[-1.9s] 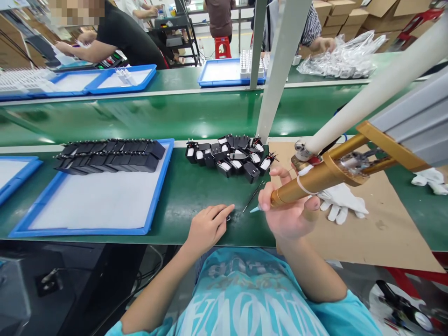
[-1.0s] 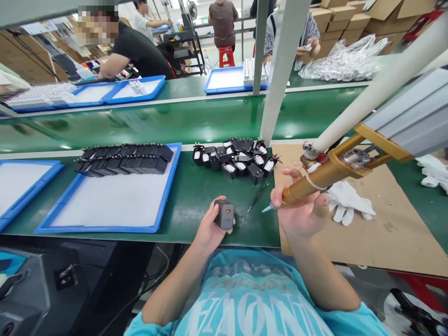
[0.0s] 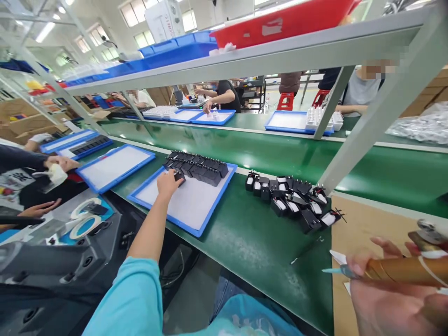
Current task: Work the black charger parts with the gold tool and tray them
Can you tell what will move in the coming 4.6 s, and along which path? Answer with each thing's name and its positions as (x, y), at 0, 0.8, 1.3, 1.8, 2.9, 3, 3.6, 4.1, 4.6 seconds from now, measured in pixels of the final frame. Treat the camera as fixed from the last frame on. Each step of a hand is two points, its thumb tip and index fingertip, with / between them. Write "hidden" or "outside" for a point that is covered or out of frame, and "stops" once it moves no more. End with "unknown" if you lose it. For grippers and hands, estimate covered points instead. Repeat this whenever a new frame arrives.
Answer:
gold dispensing tool: (417, 271) outside outside (444, 267) (392, 242) (390, 241) (379, 242) (398, 244) (411, 250)
black charger part: (178, 175) (165, 172) stops
black charger part: (251, 181) (251, 181) (244, 216) (255, 237) (265, 252) (264, 252) (272, 254) (262, 245) (269, 249)
left hand: (183, 179)/(177, 174) (243, 184)/(240, 160) (242, 224)/(254, 199) (256, 230)/(255, 217) (273, 259)/(269, 242) (272, 258)/(268, 242) (284, 260)/(278, 245) (268, 253)/(268, 232) (269, 249)/(280, 241)
right hand: outside/(409, 249) (447, 296)/(407, 247) outside/(407, 253) (423, 285)/(396, 246) (374, 257)/(337, 228) (375, 258)/(340, 220) (363, 261)/(326, 230) (397, 266)/(352, 220) (408, 269)/(364, 224)

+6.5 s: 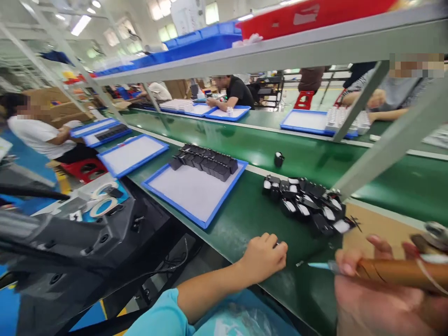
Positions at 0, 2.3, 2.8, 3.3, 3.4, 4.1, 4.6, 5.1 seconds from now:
gold dispensing tool: (413, 273) hidden hidden outside outside outside (429, 267) (427, 268)
black charger part: (279, 246) (179, 164) stops
black charger part: (279, 160) hidden (249, 196) (254, 228) (254, 231) (259, 238) (261, 241) (275, 256)
left hand: (280, 252)/(280, 250) (248, 123)/(251, 126) (253, 206)/(256, 200) (255, 228)/(254, 213) (254, 241)/(253, 218) (263, 259)/(267, 230) (263, 248)/(261, 231) (278, 263)/(273, 248)

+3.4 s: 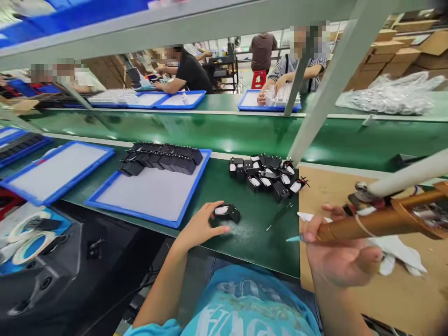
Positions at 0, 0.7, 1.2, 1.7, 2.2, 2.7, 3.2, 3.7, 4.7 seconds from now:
gold dispensing tool: (378, 222) (363, 214) (341, 200) (339, 202) (337, 200) (332, 202) (343, 201) (355, 203) (360, 204)
black charger part: (225, 215) (231, 219) (234, 221) (246, 231) (246, 228) (253, 230) (241, 221) (244, 218) (247, 222)
left hand: (228, 224)/(225, 202) (239, 236)/(239, 210) (238, 227)/(235, 212) (251, 235)/(245, 224) (251, 233)/(245, 223) (262, 234)/(254, 220) (246, 226)/(243, 210) (240, 220)/(248, 212) (247, 223)/(244, 215)
right hand: (383, 252)/(347, 213) (356, 237)/(332, 204) (319, 213)/(301, 186) (323, 216)/(298, 192) (320, 215)/(302, 189) (313, 220)/(290, 202) (342, 223)/(313, 189) (353, 224)/(316, 199) (356, 223)/(327, 204)

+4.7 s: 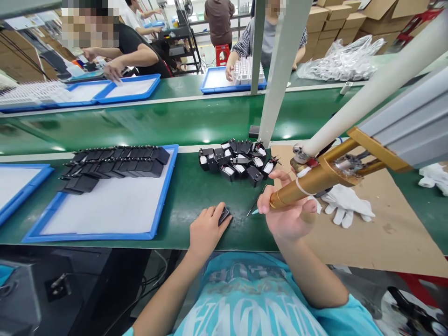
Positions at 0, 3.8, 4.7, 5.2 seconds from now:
gold dispensing tool: (317, 179) hidden (309, 204) (316, 206)
black charger part: (223, 216) (95, 182) stops
black charger part: (255, 132) (200, 234) (206, 231) (211, 222)
left hand: (227, 214)/(223, 206) (216, 233)/(218, 209) (215, 227)/(217, 212) (209, 216)/(211, 213)

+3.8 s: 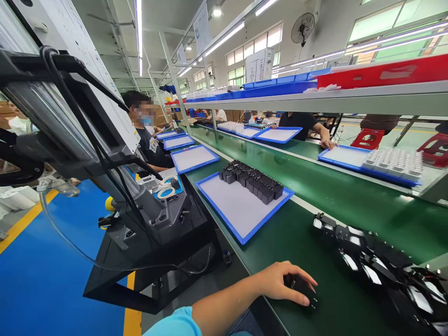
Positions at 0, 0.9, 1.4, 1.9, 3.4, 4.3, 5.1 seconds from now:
black charger part: (302, 290) (317, 297) (322, 295) (318, 288) (325, 301) (320, 298) (320, 298)
blue tray with rows of chargers: (242, 198) (242, 198) (242, 198) (242, 198) (242, 198) (242, 198) (247, 220)
empty blue tray with white liner: (194, 158) (194, 158) (194, 158) (194, 158) (194, 158) (195, 157) (218, 158)
left hand: (315, 311)/(318, 286) (308, 301)/(321, 289) (307, 281)/(307, 280) (311, 293)/(311, 277) (324, 317)/(323, 285) (207, 170)/(207, 165) (236, 203)/(236, 179)

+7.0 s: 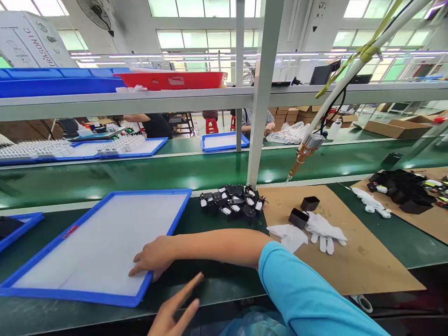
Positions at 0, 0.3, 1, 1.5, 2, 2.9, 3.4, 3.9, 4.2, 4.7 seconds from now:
gold dispensing tool: (302, 155) (302, 155) (302, 155) (302, 155) (285, 165) (284, 173) (286, 197) (268, 207) (265, 210) (263, 212)
black charger part: (225, 257) (225, 257) (225, 257) (225, 257) (223, 255) (227, 253) (229, 252) (233, 259) (234, 262) (224, 262)
black charger part: (260, 171) (260, 171) (234, 169) (206, 225) (213, 231) stops
empty blue tray with white liner: (109, 243) (103, 247) (108, 257) (117, 251) stops
left hand: (192, 290)/(197, 275) (143, 279)/(148, 262) (157, 278)/(157, 260) (197, 274)/(193, 255) (230, 259)/(226, 245) (232, 254)/(227, 241) (233, 253)/(228, 243) (238, 259)/(231, 246) (239, 261)/(233, 248) (230, 263)/(223, 251)
right hand: (152, 276)/(138, 279) (170, 242)/(165, 235) (233, 171)/(235, 167) (214, 224)/(204, 223) (289, 169)/(291, 156) (278, 179)/(277, 173) (279, 203)/(274, 194) (258, 223)/(253, 209) (257, 228)/(252, 214) (272, 228)/(252, 205)

